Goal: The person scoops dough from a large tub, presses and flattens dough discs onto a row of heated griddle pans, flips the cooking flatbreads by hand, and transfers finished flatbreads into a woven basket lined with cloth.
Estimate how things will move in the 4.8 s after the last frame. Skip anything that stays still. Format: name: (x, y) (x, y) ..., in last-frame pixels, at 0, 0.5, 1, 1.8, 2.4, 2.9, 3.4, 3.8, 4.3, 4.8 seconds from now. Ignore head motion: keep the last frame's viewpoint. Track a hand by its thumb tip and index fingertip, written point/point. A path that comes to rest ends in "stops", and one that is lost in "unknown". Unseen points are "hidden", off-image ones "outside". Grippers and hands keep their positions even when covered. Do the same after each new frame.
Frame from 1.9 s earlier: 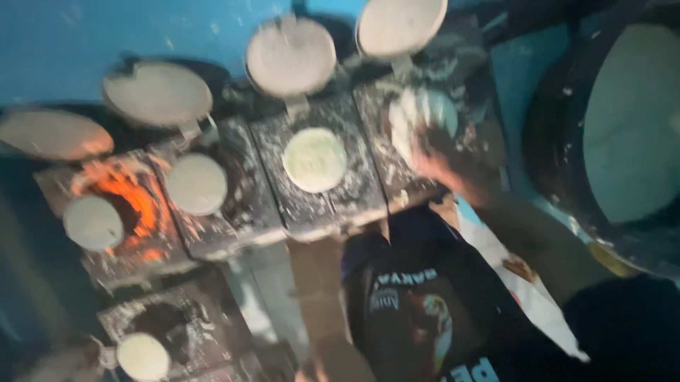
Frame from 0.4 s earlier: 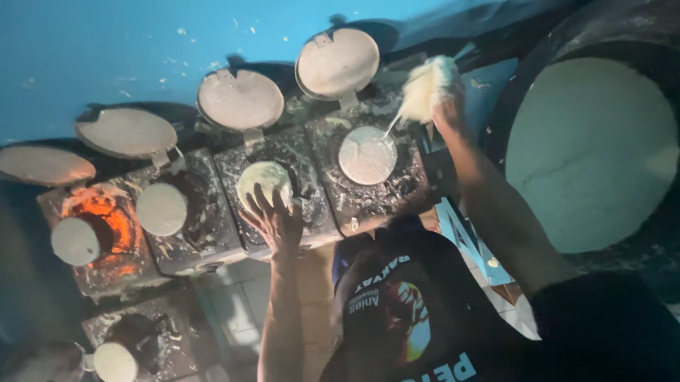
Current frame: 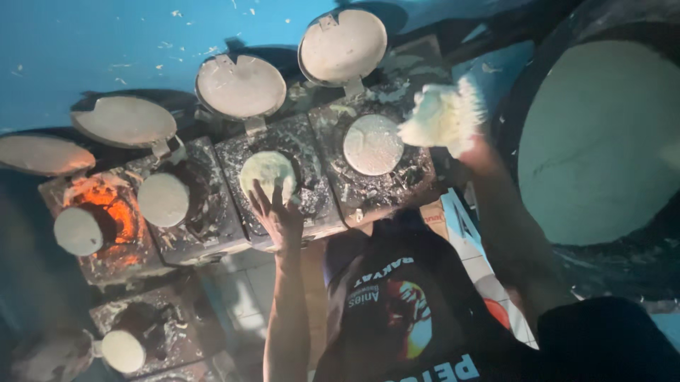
lump of sticky white dough: (444, 117) (429, 156) (339, 188) (356, 194) (285, 160) (285, 161) (282, 169) (313, 135) (331, 154) (287, 156)
thin round flatbread: (268, 177) (217, 177) (90, 190) (148, 198) (145, 203) (146, 203) (139, 199) (148, 194) (150, 190) (121, 207)
left hand: (289, 199)/(277, 178) (208, 180)/(211, 171) (90, 195)/(94, 179) (183, 211)/(170, 194) (167, 197)/(148, 168) (176, 204)/(144, 176) (191, 200)/(171, 191) (196, 187)/(173, 186) (187, 186)/(172, 186) (125, 214)/(109, 206)
right hand: (431, 100)/(409, 103) (446, 143)/(430, 132) (346, 150)/(314, 170) (352, 172)/(335, 166) (268, 178)/(269, 165) (274, 183)/(278, 168) (278, 190)/(280, 171) (297, 135)/(308, 134) (319, 111)/(311, 130) (267, 155)/(267, 151)

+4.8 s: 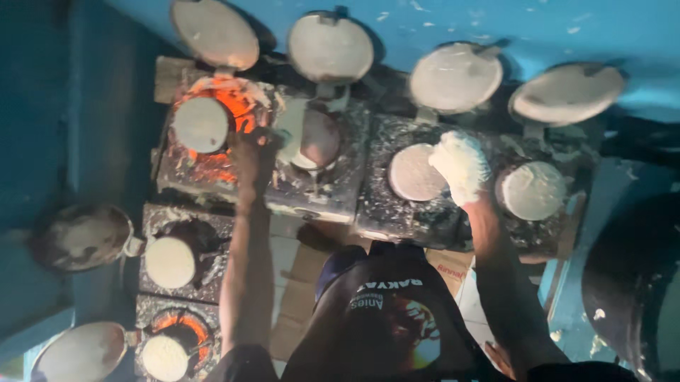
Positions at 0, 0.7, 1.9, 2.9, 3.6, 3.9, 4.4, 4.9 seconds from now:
lump of sticky white dough: (460, 164) (310, 134) (320, 138) (403, 116) (283, 101) (207, 105) (209, 111) (206, 114)
thin round flatbread: (291, 132) (160, 259) (168, 257) (149, 250) (149, 250) hidden hidden hidden
thin round flatbread: (202, 124) (202, 124) (202, 124) (205, 120) (109, 226) (177, 253) stops
left hand: (276, 138)/(261, 122) (182, 274)/(179, 262) (210, 283)/(196, 251) (236, 132)/(203, 109) (130, 245)/(121, 233) (196, 272)/(187, 258) (206, 276)/(190, 258) (198, 277)/(187, 262)
right hand: (444, 155)/(435, 150) (290, 141)/(297, 128) (311, 136)/(309, 121) (417, 87)/(404, 84) (262, 94)/(259, 98) (202, 118)/(195, 100) (216, 137)/(202, 118) (207, 127)/(192, 109)

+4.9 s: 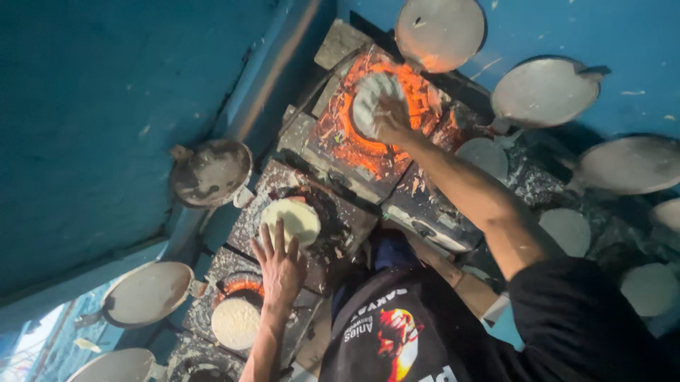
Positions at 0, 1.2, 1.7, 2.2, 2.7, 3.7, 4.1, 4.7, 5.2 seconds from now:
lump of sticky white dough: (376, 101) (450, 123) (295, 214) (299, 207) (293, 205) (294, 183) (326, 203) (289, 285) (250, 305)
thin round flatbread: (290, 223) (270, 213) (239, 310) (204, 372) outside (239, 315) (240, 315) (167, 370) outside
left hand: (301, 256)/(296, 237) (253, 230)/(256, 218) (243, 339)/(238, 324) outside/(200, 381) outside (272, 298)/(230, 302) (267, 301)/(224, 317) outside outside
right hand: (371, 113)/(363, 90) (450, 119)/(436, 105) (304, 223)/(285, 219) (309, 224)/(304, 210) (297, 222)/(296, 210) (286, 182)/(294, 183) (316, 172)/(302, 196) (280, 288)/(269, 287) (247, 314)/(236, 303)

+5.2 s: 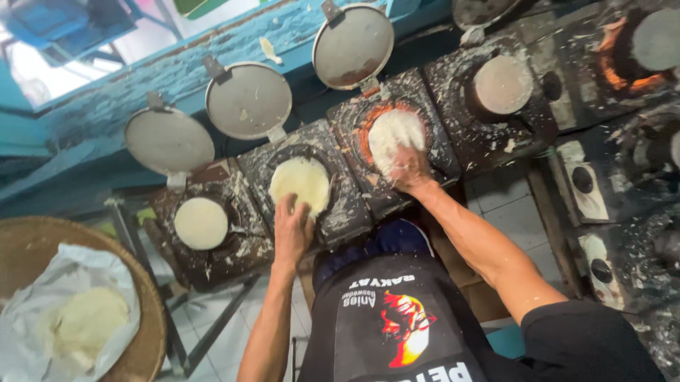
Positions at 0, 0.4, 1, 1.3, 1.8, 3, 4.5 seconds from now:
lump of sticky white dough: (396, 138) (391, 140) (412, 121) (441, 84) (484, 87) (313, 178) (330, 142)
thin round flatbread: (300, 186) (301, 186) (297, 188) (297, 187) (295, 185) (206, 216) (202, 217)
left hand: (310, 221)/(307, 207) (328, 217)/(310, 200) (324, 224)/(307, 203) (327, 223)/(308, 201) (312, 213)/(300, 200) (232, 250)/(215, 236) (235, 246)/(215, 230)
right hand: (387, 144)/(383, 128) (374, 157)/(367, 142) (389, 130)/(389, 117) (432, 93)/(431, 82) (479, 88)/(463, 85) (308, 200)/(307, 180) (335, 140)/(331, 130)

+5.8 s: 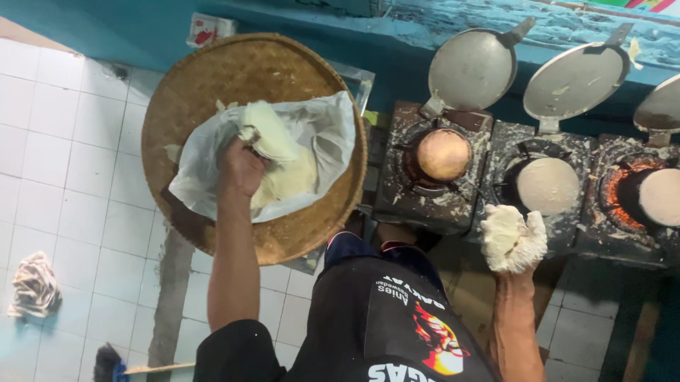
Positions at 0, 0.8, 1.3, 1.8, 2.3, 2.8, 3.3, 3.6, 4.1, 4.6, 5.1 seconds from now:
lump of sticky white dough: (512, 238) (474, 241) (476, 240) (510, 224) (520, 197) (441, 160) (441, 149) (439, 150) (518, 116) (485, 129) (491, 168)
thin round flatbread: (270, 132) (238, 136) (269, 141) stops
left hand: (245, 131)/(257, 124) (205, 141)/(219, 126) (247, 156)/(221, 135) (310, 200)/(300, 166) (325, 236)/(312, 213) (349, 271)/(350, 253) (335, 259)/(336, 252) (323, 271)/(324, 265) (331, 273)/(328, 267) (339, 270)/(332, 262) (344, 286)/(337, 279)
right hand: (541, 215)/(509, 208) (502, 217)/(468, 209) (501, 217)/(469, 209) (545, 206)/(507, 193) (518, 182)/(509, 162) (424, 168)/(432, 164) (424, 162)/(425, 154) (416, 156)/(413, 142) (507, 110)/(497, 109) (473, 126)/(472, 111) (473, 163)/(472, 150)

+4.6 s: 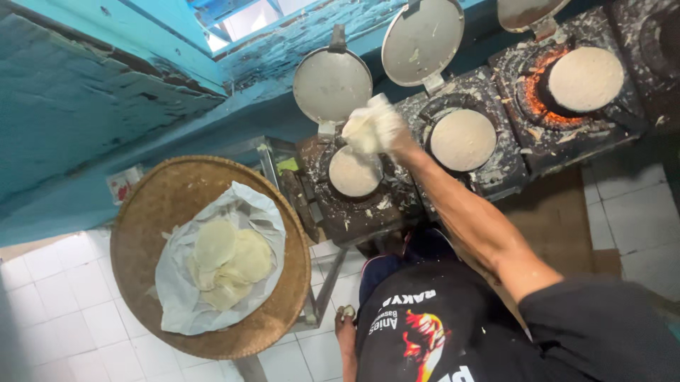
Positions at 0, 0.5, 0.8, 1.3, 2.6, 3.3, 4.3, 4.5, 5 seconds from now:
lump of sticky white dough: (372, 127) (408, 150) (416, 157) (530, 216) outside outside outside outside outside
left hand: (348, 302)/(342, 296) (360, 314)/(355, 308) (361, 320)/(356, 314) (370, 297)/(369, 290) outside outside outside outside outside
right hand: (359, 132)/(352, 119) (388, 156)/(383, 143) (396, 157)/(390, 151) (555, 191)/(510, 195) outside outside outside outside outside

